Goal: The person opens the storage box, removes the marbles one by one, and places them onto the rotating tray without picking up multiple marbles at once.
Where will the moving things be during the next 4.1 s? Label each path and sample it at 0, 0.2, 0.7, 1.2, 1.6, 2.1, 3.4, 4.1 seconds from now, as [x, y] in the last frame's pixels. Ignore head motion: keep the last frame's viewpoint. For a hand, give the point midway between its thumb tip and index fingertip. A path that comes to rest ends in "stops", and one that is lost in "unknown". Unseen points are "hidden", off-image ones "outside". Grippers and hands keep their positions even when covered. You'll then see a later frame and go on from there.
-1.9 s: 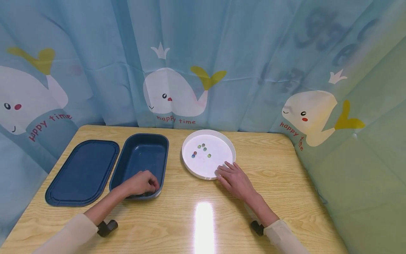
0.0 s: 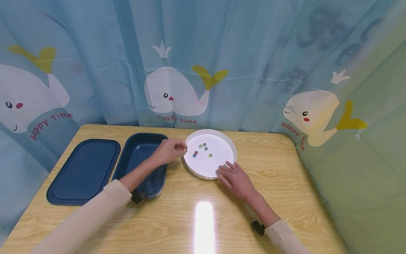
reddish glass marble: [185, 150] [191, 148] [200, 144] [203, 142] [202, 141] hidden hidden hidden
left hand: [186, 151] [191, 149] [199, 145] [202, 142] stops

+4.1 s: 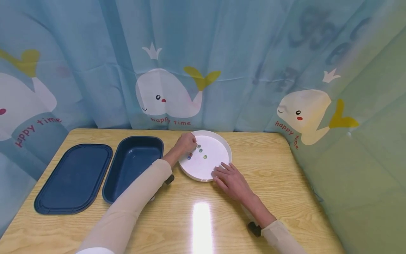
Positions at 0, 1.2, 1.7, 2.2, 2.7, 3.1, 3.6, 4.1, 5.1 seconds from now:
left hand: [195, 144] [187, 141] [167, 153] [153, 173] [151, 190] [148, 198] [146, 199] [149, 197] [152, 193]

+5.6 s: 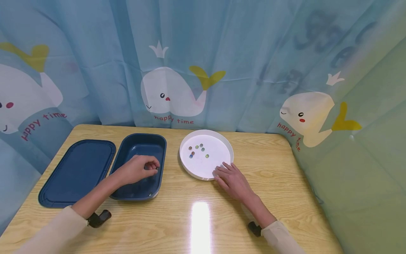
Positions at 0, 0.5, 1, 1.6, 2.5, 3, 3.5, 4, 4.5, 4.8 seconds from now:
multicolored glass marble: [157, 169] [173, 159] [188, 155] [198, 157] [207, 158] [205, 160] stops
left hand: [158, 171] [172, 162] [188, 156] [199, 159] [205, 161] [204, 160] [196, 154] [174, 154] [157, 169] [155, 178]

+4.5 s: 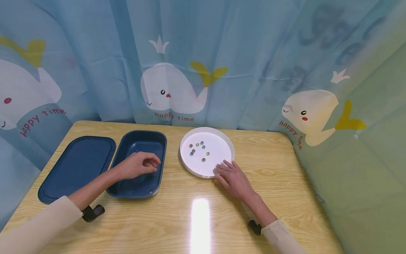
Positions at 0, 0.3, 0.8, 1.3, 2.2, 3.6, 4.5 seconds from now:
greenish glass marble: [151, 193] [151, 193] hidden hidden [150, 180] [189, 147] [211, 141]
left hand: [158, 167] [155, 176] [153, 188] [152, 192] [152, 181] [189, 148] [211, 141]

